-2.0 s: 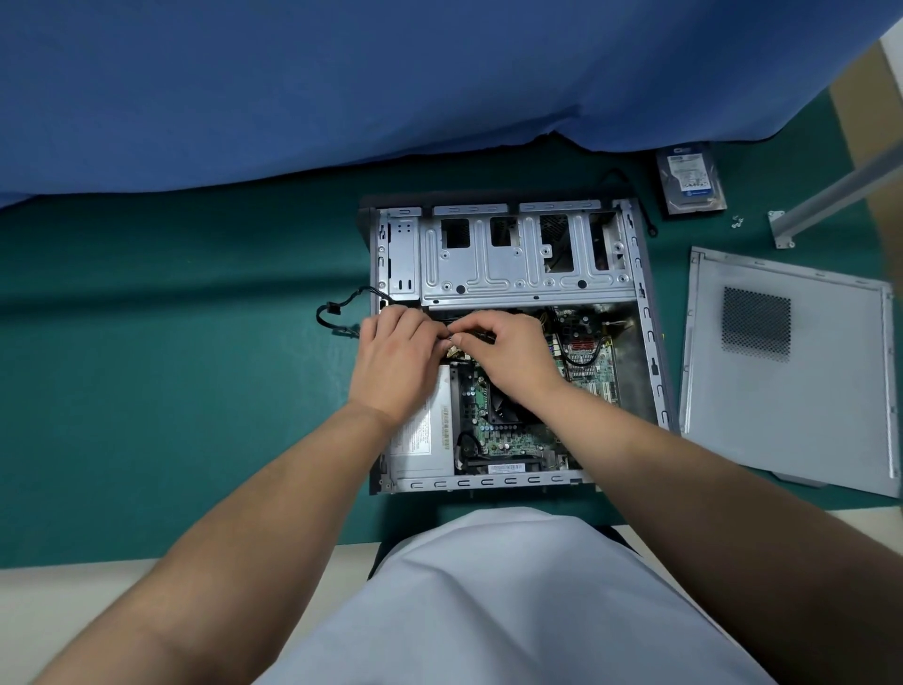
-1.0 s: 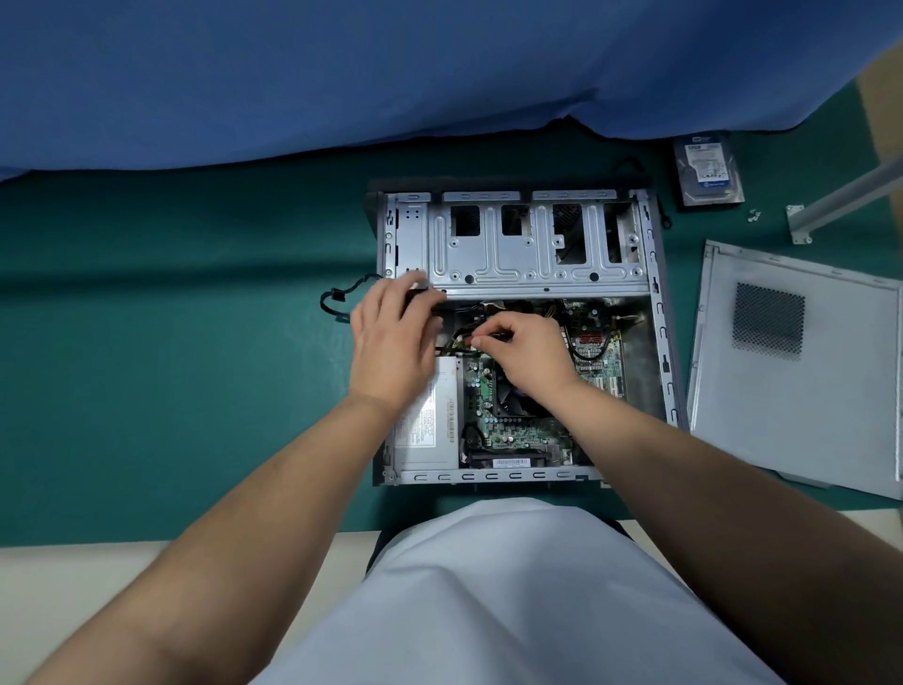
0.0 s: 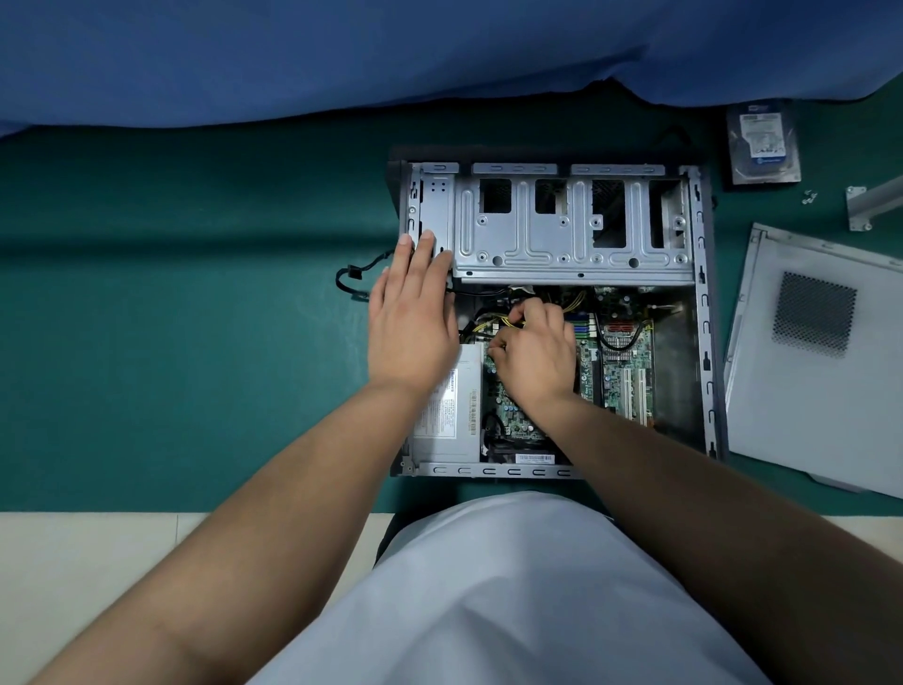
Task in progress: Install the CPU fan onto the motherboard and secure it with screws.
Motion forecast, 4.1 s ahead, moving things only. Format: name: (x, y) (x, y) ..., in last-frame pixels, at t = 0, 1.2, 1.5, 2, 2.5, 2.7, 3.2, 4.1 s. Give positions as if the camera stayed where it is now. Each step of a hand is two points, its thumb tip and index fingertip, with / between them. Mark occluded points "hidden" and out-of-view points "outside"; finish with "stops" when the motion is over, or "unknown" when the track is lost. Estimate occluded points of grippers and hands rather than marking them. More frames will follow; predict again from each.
left hand: (440, 296)/(443, 254) (439, 297)/(441, 255) (441, 297)/(442, 255) (445, 299)/(446, 258) (533, 391)/(540, 335) (525, 387)/(537, 334) (533, 390)/(539, 331) (522, 378)/(523, 362)
right hand: (498, 351)/(499, 348) (502, 350)/(497, 344) (505, 346)/(494, 337) (522, 367)/(520, 321) (554, 409)/(556, 338) (555, 409)/(556, 339) (554, 409)/(556, 340) (652, 335)/(647, 344)

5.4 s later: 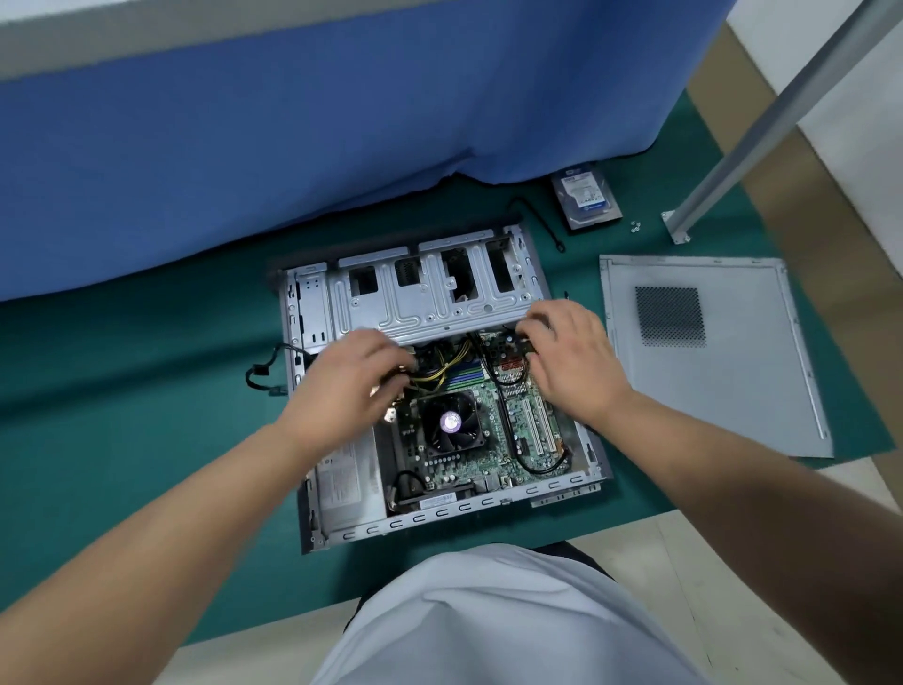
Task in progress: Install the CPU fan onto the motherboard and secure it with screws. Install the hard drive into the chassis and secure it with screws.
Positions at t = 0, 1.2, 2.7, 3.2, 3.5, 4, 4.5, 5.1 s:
3.5-inch hard drive: (586, 196) (586, 196) (590, 215) (528, 263) (491, 321) (493, 381) (503, 389) (494, 363)
left hand: (404, 379)/(409, 353) (422, 323)/(419, 293) (467, 239)/(445, 231) (486, 272)/(469, 249) (455, 320)/(459, 319) (467, 365)/(466, 370) (480, 378)/(479, 370) (473, 348)/(480, 351)
right hand: (540, 356)/(531, 320) (533, 335)/(549, 299) (569, 242)/(595, 245) (544, 273)/(525, 276) (534, 318)/(491, 329) (512, 433)/(497, 377) (528, 426)/(516, 389) (527, 393)/(513, 360)

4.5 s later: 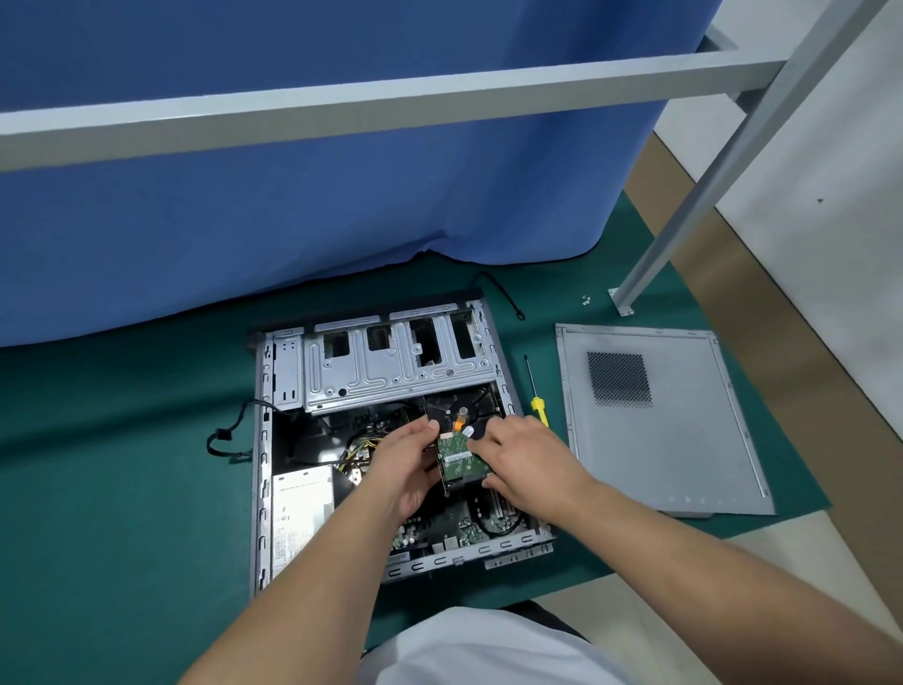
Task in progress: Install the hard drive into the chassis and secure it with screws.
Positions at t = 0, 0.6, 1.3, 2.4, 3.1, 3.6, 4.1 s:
3.5-inch hard drive: (460, 441) (453, 417) (441, 364) (440, 347) stops
left hand: (439, 430)/(440, 423) (434, 401)/(441, 405) (432, 404)/(436, 404) (433, 399)/(447, 353) (496, 308)/(490, 297) (485, 305)/(484, 304) (489, 305)/(487, 304)
right hand: (482, 476)/(472, 441) (484, 446)/(471, 414) (464, 398)/(470, 371) (473, 399)/(468, 369) (564, 325)/(566, 318) (586, 293)/(590, 290) (584, 294)/(572, 292)

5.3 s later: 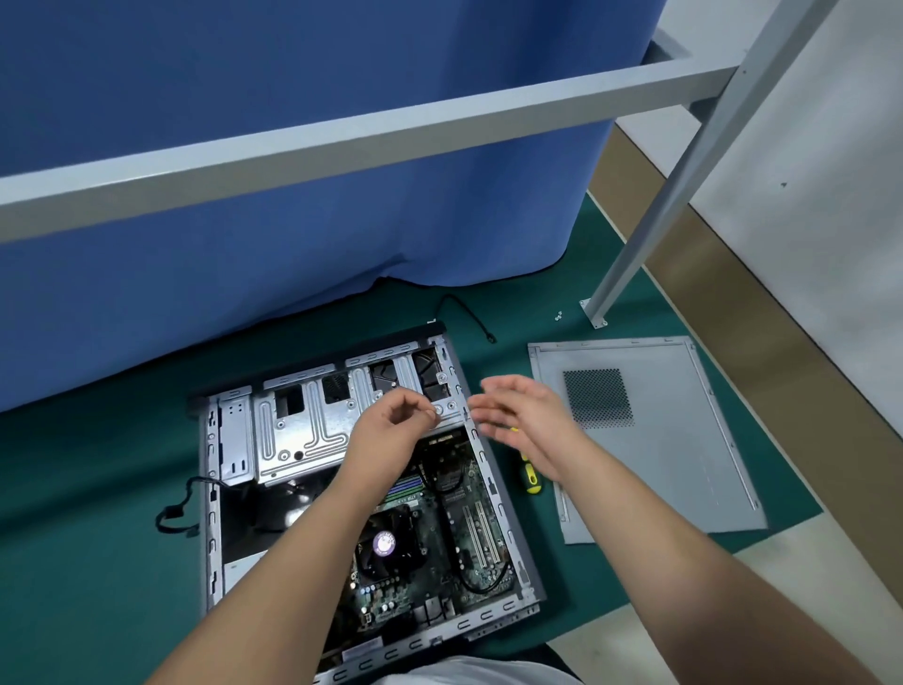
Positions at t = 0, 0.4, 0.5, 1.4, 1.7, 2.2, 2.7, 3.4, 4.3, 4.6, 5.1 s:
yellow and green screwdriver: (525, 459) (515, 436) (515, 437) (421, 428) (407, 442) (396, 445) (395, 446) (395, 424) (413, 350) (398, 344) (359, 354)
small silver screw: (430, 412) (409, 412) (410, 414) (350, 425) (326, 429) (312, 435) (323, 443) (317, 421) (370, 397) (368, 393) (353, 400)
left hand: (428, 415)/(432, 416) (409, 413)/(405, 418) (410, 415)/(404, 418) (344, 416)/(353, 411) (316, 429)/(332, 424) (310, 438)/(329, 429) (321, 445)/(336, 445) (315, 422)/(333, 419) (353, 434)/(344, 396) stops
right hand: (490, 395)/(487, 390) (514, 448)/(528, 441) (521, 455)/(531, 443) (442, 433)/(432, 425) (434, 437)/(430, 426) (424, 439)/(419, 429) (421, 444)/(413, 429) (432, 410)/(437, 406) (440, 325)/(451, 298) (417, 319)/(427, 287) (375, 338)/(370, 297)

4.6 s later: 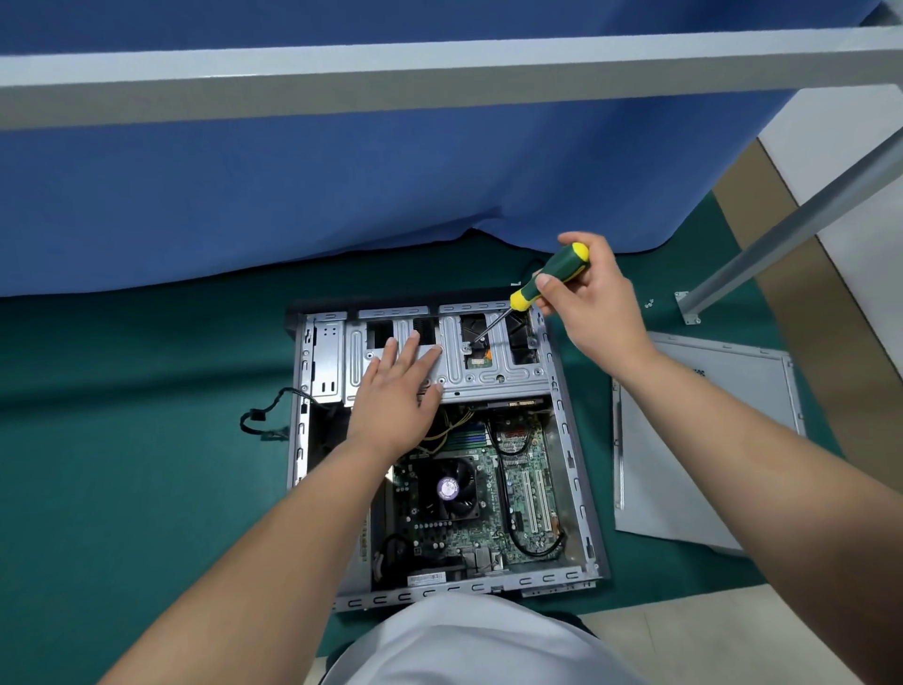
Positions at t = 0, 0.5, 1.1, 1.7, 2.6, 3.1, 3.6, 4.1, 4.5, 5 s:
yellow and green screwdriver: (523, 298) (492, 300) (479, 301) (476, 307) (478, 310) (479, 309) (482, 313) (473, 310) (477, 309) (497, 299)
left hand: (436, 380)/(434, 342) (436, 381)/(434, 343) (475, 335)/(475, 322) (486, 329)/(477, 324) (484, 329)/(484, 329) (478, 330)/(480, 330) (484, 333)/(483, 331) (472, 330)/(470, 330) (480, 329)/(471, 330) (484, 325)/(484, 330)
right hand: (540, 277)/(557, 245) (499, 288)/(502, 245) (436, 267)/(498, 254) (440, 278)/(512, 272) (459, 291)/(498, 286) (461, 276)/(516, 278) (465, 287)/(503, 286) (457, 282)/(492, 271) (476, 300)/(466, 284) (516, 286)/(516, 269)

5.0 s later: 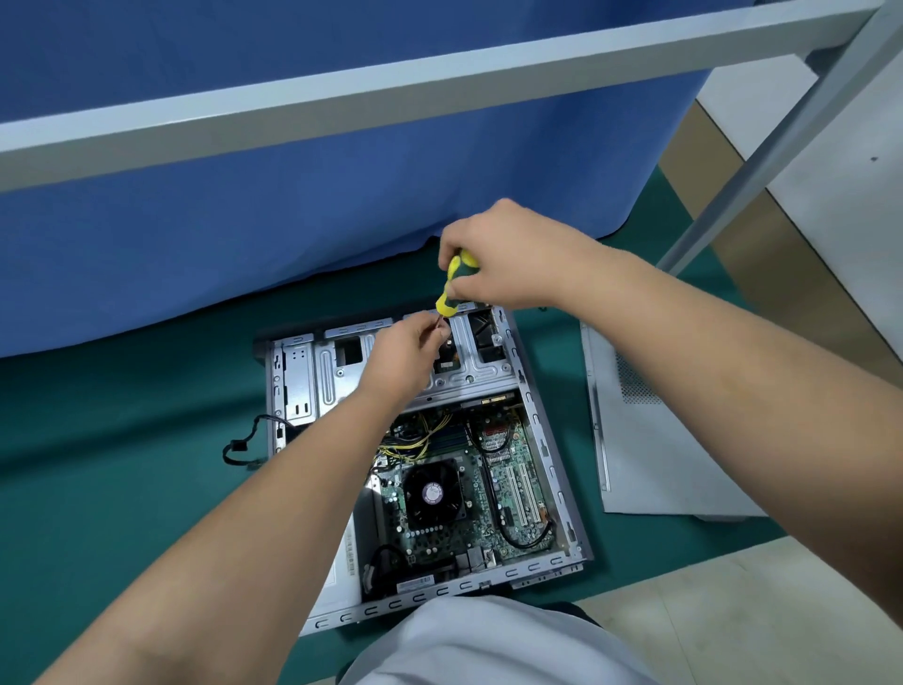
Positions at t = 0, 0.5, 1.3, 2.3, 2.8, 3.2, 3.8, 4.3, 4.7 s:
yellow and green screwdriver: (449, 301) (573, 327) (625, 275) (562, 309) (520, 353) (477, 371) (431, 395) (429, 364) (437, 347)
small silver screw: hidden hidden hidden (533, 320) (485, 377) (450, 398) (390, 373) (340, 351) (346, 354)
left hand: (444, 328)/(446, 332) (532, 299)/(535, 275) (509, 292)/(492, 298) (516, 313)/(516, 301) (485, 382)/(483, 382) (456, 408)/(446, 414) (387, 377)/(397, 377) (347, 357)/(355, 353) (350, 359)/(361, 354)
right hand: (458, 286)/(458, 270) (563, 342)/(564, 349) (618, 276)/(626, 285) (536, 318)/(541, 317) (483, 375)/(494, 373) (456, 390)/(464, 390) (433, 433)/(427, 395) (462, 370)/(463, 346) (482, 341)/(484, 326)

